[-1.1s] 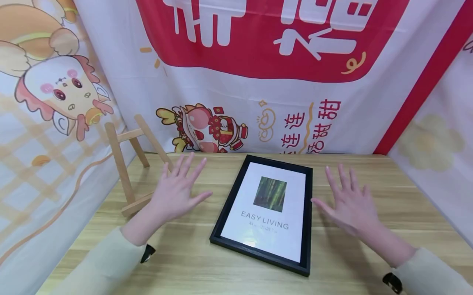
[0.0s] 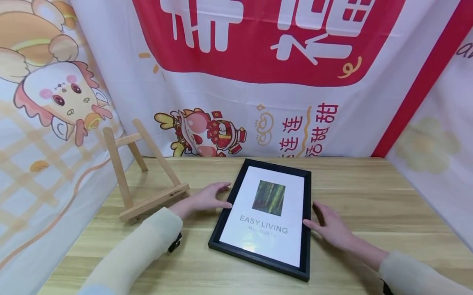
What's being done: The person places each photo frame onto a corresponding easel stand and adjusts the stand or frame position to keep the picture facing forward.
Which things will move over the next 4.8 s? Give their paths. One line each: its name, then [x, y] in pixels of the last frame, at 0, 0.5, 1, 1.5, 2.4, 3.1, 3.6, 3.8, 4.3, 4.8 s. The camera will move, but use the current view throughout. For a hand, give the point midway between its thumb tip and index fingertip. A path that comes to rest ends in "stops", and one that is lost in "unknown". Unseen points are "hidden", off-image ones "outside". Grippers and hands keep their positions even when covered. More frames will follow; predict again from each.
black photo frame with forest print: [265, 215] [266, 215] [266, 213] [262, 193] [218, 168] [150, 150] [124, 139] [121, 140] [121, 145] [124, 145]
left hand: [228, 193] [230, 196] [230, 196] [221, 181] [170, 175] [103, 173] [76, 166] [73, 166] [75, 169] [78, 164]
right hand: [305, 208] [300, 209] [304, 209] [302, 191] [256, 156] [202, 131] [181, 123] [178, 125] [173, 129] [173, 130]

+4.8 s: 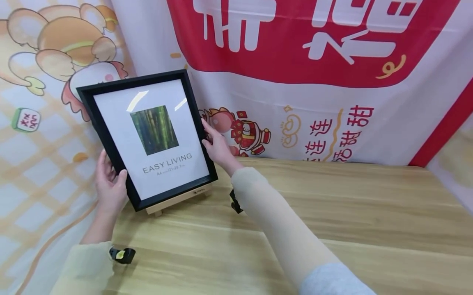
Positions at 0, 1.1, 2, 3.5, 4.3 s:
black photo frame with forest print: [153, 143] [153, 144] [165, 144] [243, 138] [274, 137]
small wooden easel stand: [179, 198] [186, 203] [200, 203] [263, 201] [283, 203]
left hand: [112, 159] [134, 198] [147, 199] [211, 188] [235, 183]
right hand: [199, 129] [206, 170] [218, 172] [282, 177] [309, 184]

